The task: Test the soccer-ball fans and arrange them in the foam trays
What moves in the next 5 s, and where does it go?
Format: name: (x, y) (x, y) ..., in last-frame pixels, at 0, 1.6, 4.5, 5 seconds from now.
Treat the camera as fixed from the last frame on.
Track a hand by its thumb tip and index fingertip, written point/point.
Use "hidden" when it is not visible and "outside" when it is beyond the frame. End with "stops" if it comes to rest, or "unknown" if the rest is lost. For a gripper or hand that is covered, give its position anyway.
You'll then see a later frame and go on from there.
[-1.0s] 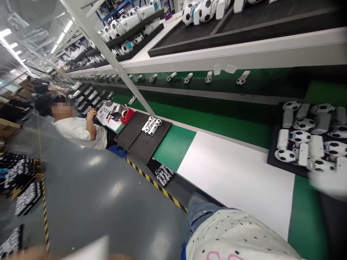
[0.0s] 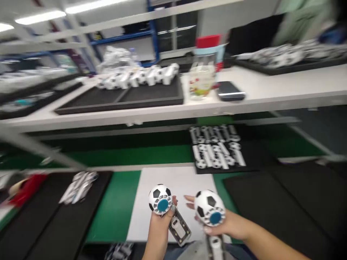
soccer-ball handheld fan: (213, 224) (265, 143) (258, 155) hidden
left hand: (175, 204)/(174, 199) (237, 170)/(238, 169) unknown
right hand: (207, 233)/(195, 216) (259, 139)/(257, 140) unknown

